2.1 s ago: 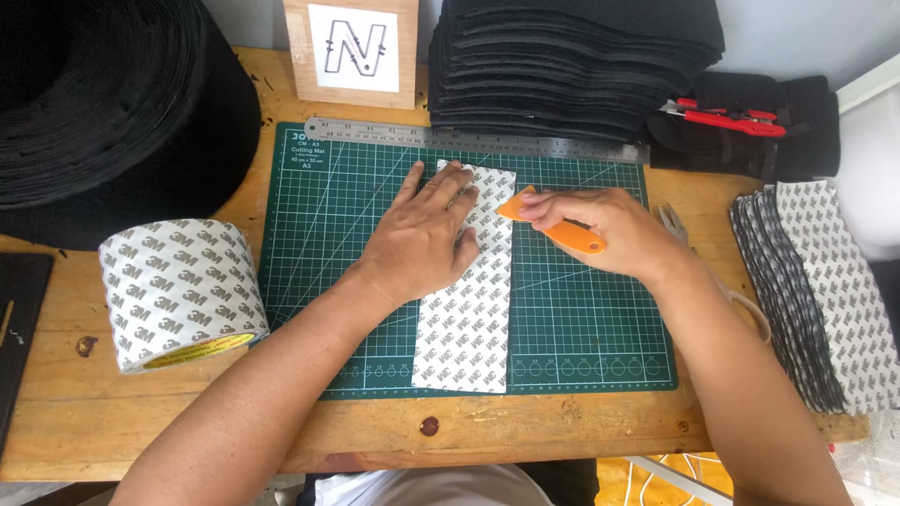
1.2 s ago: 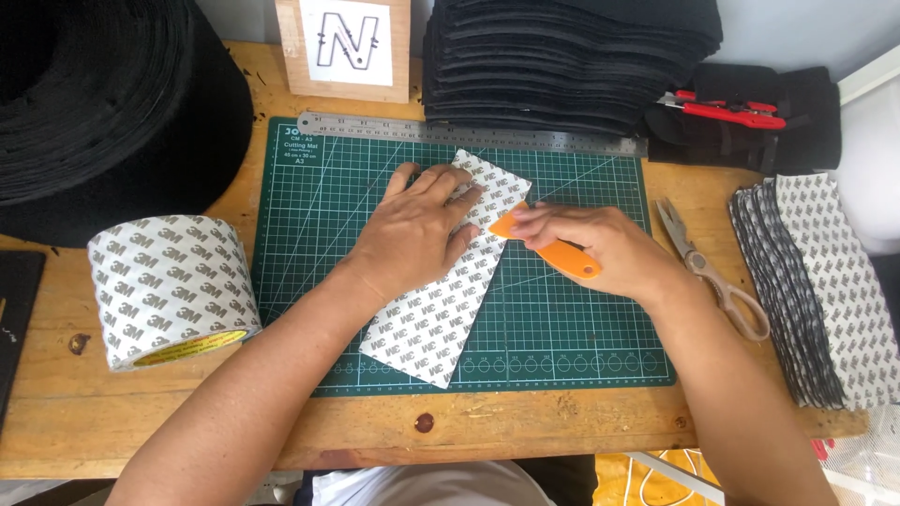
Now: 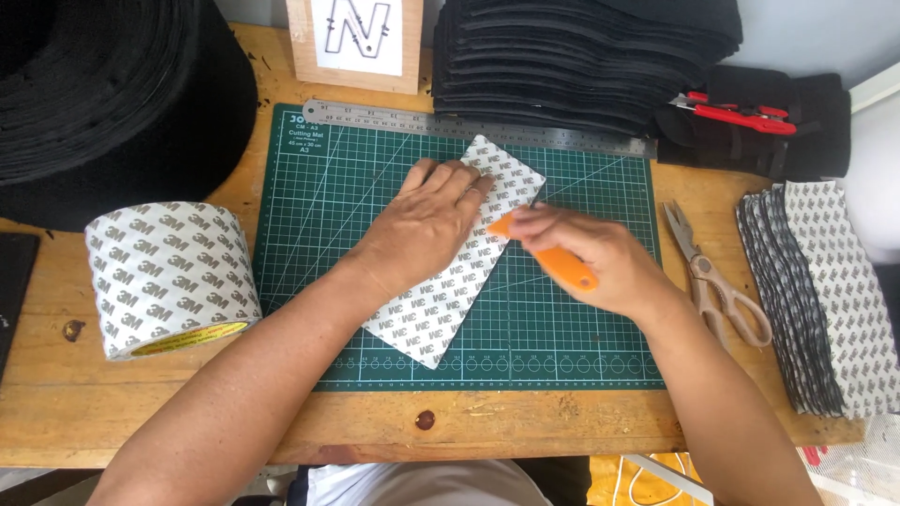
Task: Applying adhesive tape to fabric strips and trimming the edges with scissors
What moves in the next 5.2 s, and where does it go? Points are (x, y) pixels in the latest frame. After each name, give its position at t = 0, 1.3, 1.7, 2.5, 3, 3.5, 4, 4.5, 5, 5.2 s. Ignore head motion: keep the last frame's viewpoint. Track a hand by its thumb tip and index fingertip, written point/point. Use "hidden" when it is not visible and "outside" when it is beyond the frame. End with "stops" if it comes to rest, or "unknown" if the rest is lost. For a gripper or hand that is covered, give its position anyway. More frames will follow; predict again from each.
fabric strip backed with white 3M tape: (453, 253) (454, 253) (456, 254) (456, 254) (456, 254) (456, 254) (456, 254) (475, 268) (496, 270) (497, 268)
orange plastic scraper: (544, 253) (531, 288) (546, 304) (522, 332) (494, 340) (513, 382) (476, 399) (647, 196) (640, 184) (604, 197)
left hand: (475, 219)/(484, 197) (461, 220)/(480, 207) (461, 222)/(480, 209) (460, 222)/(480, 210) (465, 218)/(481, 210) (457, 223)/(485, 195) (454, 218)/(485, 197) (499, 279)/(504, 242) (479, 293)/(507, 296) (481, 240)/(494, 213)
right hand: (537, 260)/(524, 252) (540, 302)/(512, 297) (553, 319)/(526, 313) (532, 339)/(502, 338) (495, 339)/(471, 343) (515, 380)/(485, 376) (472, 398)/(450, 397) (616, 210)/(620, 187) (611, 190)/(617, 165) (583, 202)/(582, 189)

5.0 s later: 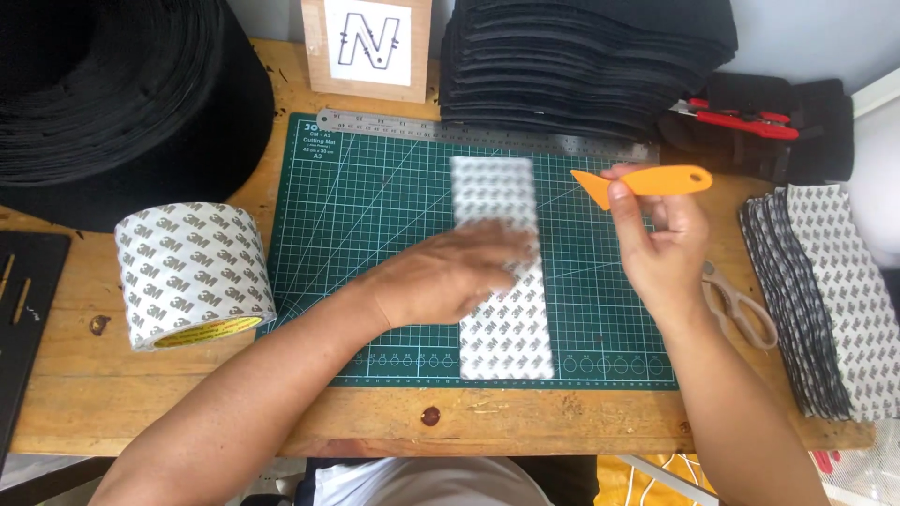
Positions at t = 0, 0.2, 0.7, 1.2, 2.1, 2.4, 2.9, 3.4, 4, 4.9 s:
orange plastic scraper: (641, 183) (606, 196) (557, 261) (559, 338) (510, 275) (489, 294) (477, 368) (484, 423) (564, 245) (496, 203)
left hand: (484, 289)/(511, 292) (486, 238)/(499, 212) (494, 244)/(495, 205) (495, 243)/(496, 205) (472, 207)/(493, 174) (471, 211)/(490, 180) (451, 215)/(494, 163) (487, 227)/(504, 188) (528, 373)/(524, 381) (510, 364)/(537, 354)
right hand: (613, 189)/(618, 165) (586, 201)/(584, 188) (565, 269)/(536, 254) (572, 346)/(545, 332) (509, 276)/(491, 265) (500, 290)/(480, 281) (494, 365)/(465, 349) (476, 430)/(466, 411) (546, 268)/(538, 246) (489, 237)/(497, 232)

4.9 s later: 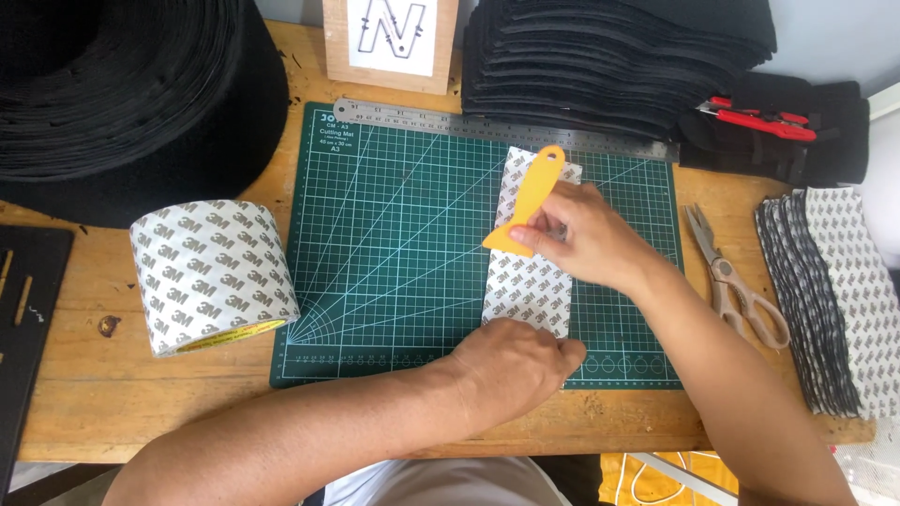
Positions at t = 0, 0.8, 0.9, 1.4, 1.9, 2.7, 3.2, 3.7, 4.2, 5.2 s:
fabric strip backed with white 3M tape: (532, 267) (532, 267) (532, 267) (536, 269) (524, 264) (529, 259) (528, 257) (532, 263) (522, 206) (471, 173)
orange plastic scraper: (527, 204) (533, 119) (535, 113) (673, 163) (648, 193) (667, 206) stops
left hand: (531, 365)/(558, 354) (526, 364)/(559, 352) (521, 361)/(554, 357) (561, 357)/(547, 372) (530, 246)/(492, 216) (526, 208)/(515, 180) (508, 196)/(522, 185) (515, 207)/(520, 182) (520, 194)/(516, 164) (472, 162)/(418, 134)
right hand: (514, 237)/(522, 232) (520, 148)/(526, 159) (519, 139)/(531, 157) (653, 200)/(655, 181) (625, 205)/(636, 187) (580, 192)/(570, 182) (567, 201)/(559, 180) (562, 205)/(578, 169) (562, 214)/(552, 200) (548, 254)/(536, 226)

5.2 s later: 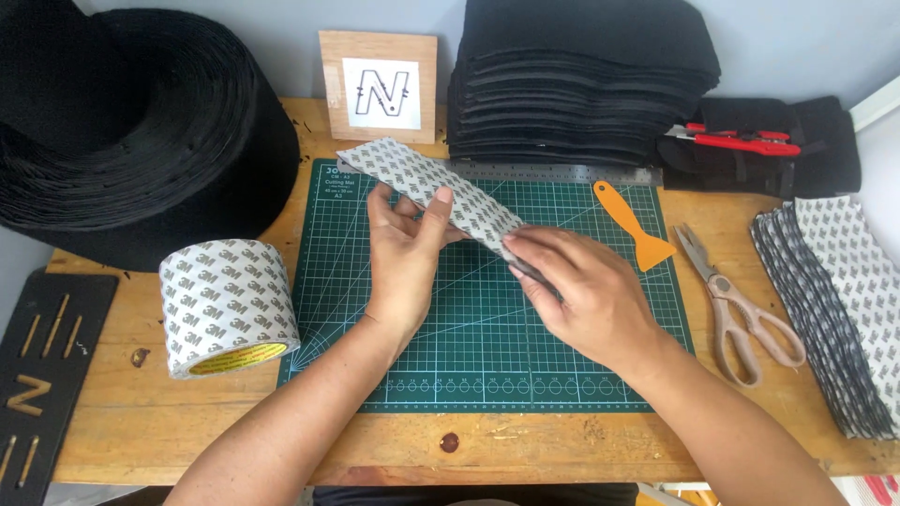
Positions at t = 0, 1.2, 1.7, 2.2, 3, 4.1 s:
fabric strip backed with white 3M tape: (453, 205) (500, 236) (480, 257) (479, 255) (477, 294) (480, 301)
orange plastic scraper: (631, 225) (631, 225) (631, 224) (621, 227) (604, 221) (514, 307)
left hand: (443, 193)/(402, 175) (477, 243)/(488, 239) (491, 309)/(487, 292) (473, 276)/(495, 267) (480, 302)/(483, 274) (477, 298)/(478, 259)
right hand: (522, 272)/(504, 245) (568, 239)/(547, 226) (610, 247)/(641, 224) (618, 246)/(631, 246) (610, 234)/(627, 234) (505, 337)/(507, 330)

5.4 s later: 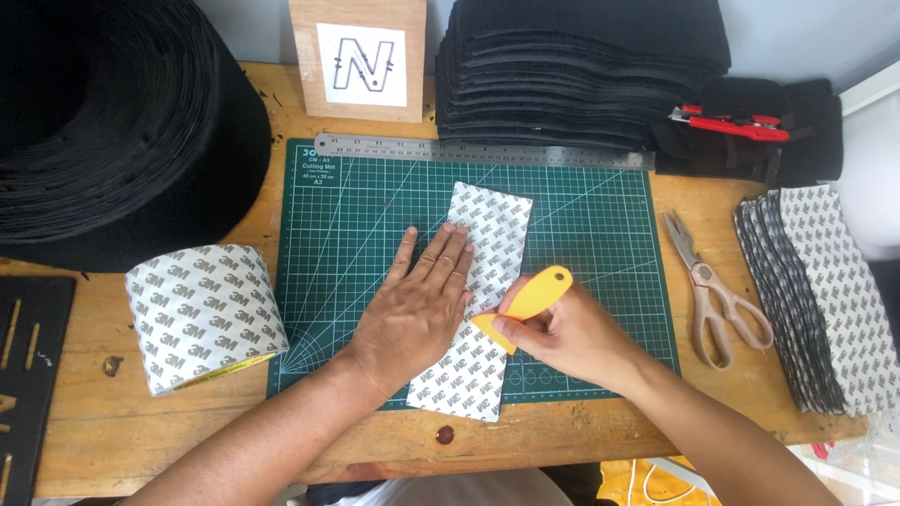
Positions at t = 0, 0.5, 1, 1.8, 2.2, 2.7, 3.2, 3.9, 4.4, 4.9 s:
fabric strip backed with white 3M tape: (474, 298) (474, 298) (474, 298) (474, 298) (474, 298) (474, 298) (474, 298) (464, 276) (459, 264) (459, 264)
orange plastic scraper: (522, 306) (519, 263) (534, 230) (556, 183) (574, 170) (522, 231) (541, 192) (567, 186) (509, 235) (522, 201)
left hand: (472, 294)/(472, 250) (471, 297)/(470, 252) (471, 299)/(471, 252) (467, 300)/(481, 263) (466, 300)/(480, 263) (470, 293)/(469, 250) (472, 294)/(466, 255) (462, 278)/(451, 240) (452, 265)/(446, 227) (451, 265)/(443, 226)
right hand: (503, 328)/(492, 315) (507, 281)/(519, 296) (515, 244)/(532, 264) (541, 197)/(551, 221) (556, 182)/(559, 200) (505, 249)/(507, 260) (522, 203)/(533, 226) (537, 206)/(537, 220) (489, 252)/(507, 274) (504, 215)/(518, 239)

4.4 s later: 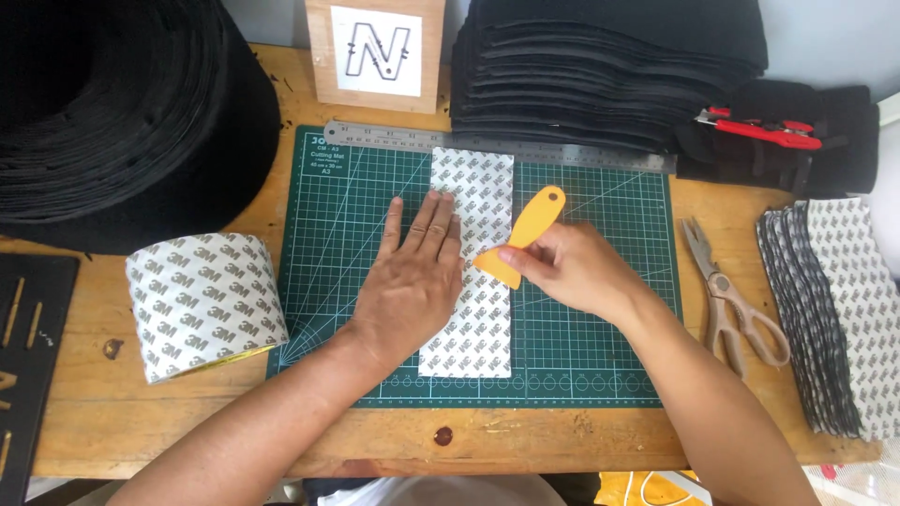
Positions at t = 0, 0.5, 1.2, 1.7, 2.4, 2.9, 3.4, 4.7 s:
orange plastic scraper: (522, 236) (537, 201) (575, 172) (552, 177) (542, 177) (577, 171) (529, 253) (655, 281)
left hand: (461, 264)/(457, 224) (460, 264)/(454, 222) (460, 265)/(456, 224) (463, 270)/(461, 228) (466, 273)/(463, 231) (470, 275)/(467, 233) (466, 272)/(466, 230) (469, 272)/(487, 238)
right hand: (500, 253)/(517, 276) (518, 214)/(531, 240) (549, 188)/(550, 204) (526, 195)/(533, 224) (509, 191)/(516, 205) (550, 172)/(538, 151) (540, 264)/(505, 229) (640, 299)/(644, 278)

